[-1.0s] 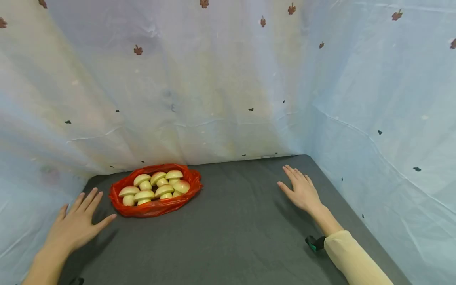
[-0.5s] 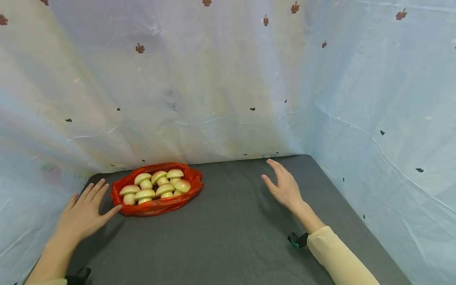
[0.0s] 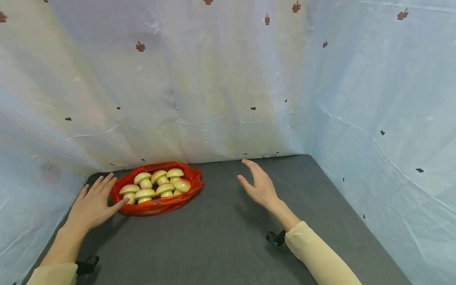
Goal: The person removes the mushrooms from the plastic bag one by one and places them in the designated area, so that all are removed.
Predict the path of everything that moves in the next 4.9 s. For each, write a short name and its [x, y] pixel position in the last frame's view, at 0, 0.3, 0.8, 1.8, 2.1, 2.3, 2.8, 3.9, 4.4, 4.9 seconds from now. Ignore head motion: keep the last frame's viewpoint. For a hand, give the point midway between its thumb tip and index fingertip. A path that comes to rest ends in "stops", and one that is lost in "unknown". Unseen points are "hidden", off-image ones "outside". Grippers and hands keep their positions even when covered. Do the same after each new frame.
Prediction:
pale yellow mushroom: [182, 186] [182, 186] [182, 186] [182, 186] [182, 186] [182, 186] [180, 185] [180, 181] [187, 174] [207, 169]
right hand: [237, 169] [223, 170] [204, 172] [179, 178] [178, 182] [178, 182] [176, 184] [176, 178] [182, 172] [202, 167]

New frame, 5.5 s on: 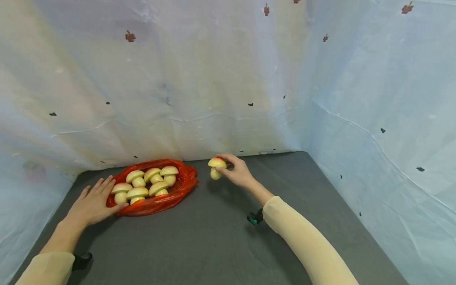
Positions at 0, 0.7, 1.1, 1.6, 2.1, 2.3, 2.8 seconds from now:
right hand: [213, 163] [213, 163] [213, 163] [213, 163] [214, 160] [210, 157] [184, 163]

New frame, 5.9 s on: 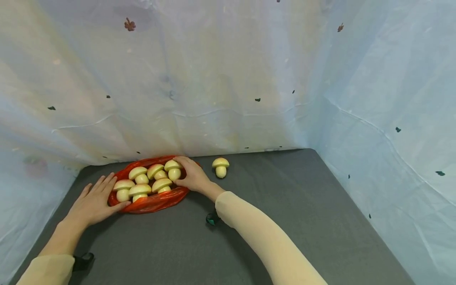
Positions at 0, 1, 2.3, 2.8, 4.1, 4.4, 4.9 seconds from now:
pale yellow mushroom: [173, 169] [182, 162] [235, 154] [243, 160] [240, 166] stops
right hand: [169, 170] [179, 163] [233, 156] [240, 160] [237, 167] stops

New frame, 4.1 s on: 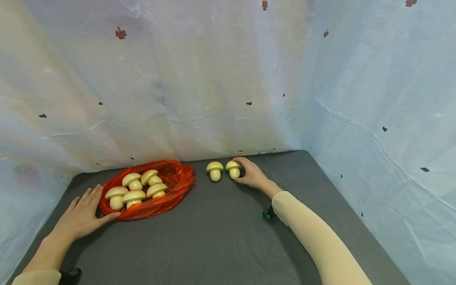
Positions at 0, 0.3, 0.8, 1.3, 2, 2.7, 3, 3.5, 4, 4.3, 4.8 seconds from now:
right hand: [231, 170] [231, 169] [229, 167] [212, 165] [182, 172] [161, 181] [158, 185] [157, 190] [150, 192] stops

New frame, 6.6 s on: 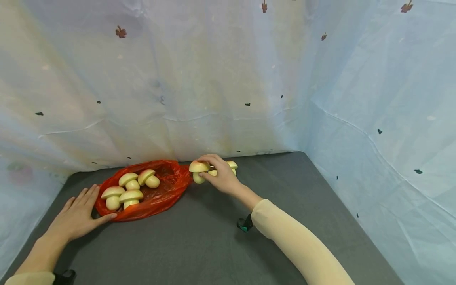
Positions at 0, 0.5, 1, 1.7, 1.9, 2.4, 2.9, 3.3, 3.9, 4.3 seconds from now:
pale yellow mushroom: [199, 170] [223, 168] [244, 166] stops
right hand: [195, 168] [220, 165] [241, 165] [246, 165] [245, 164] [244, 163] [246, 163] [248, 162] [227, 158] [202, 162]

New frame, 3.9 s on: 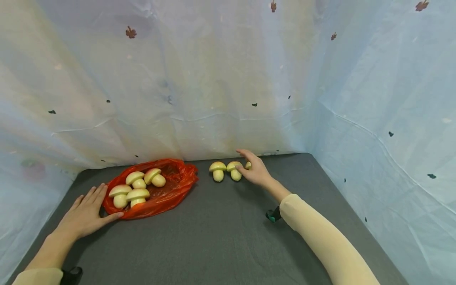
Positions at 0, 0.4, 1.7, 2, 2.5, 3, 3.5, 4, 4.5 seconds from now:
pale yellow mushroom: [138, 196] [138, 196] [138, 196] [138, 196] [136, 197] [137, 200] [136, 198] [140, 194] [161, 183]
right hand: [233, 159] [208, 162] [139, 192] [135, 194] [130, 195] [130, 200] [130, 200] [133, 195] [155, 184]

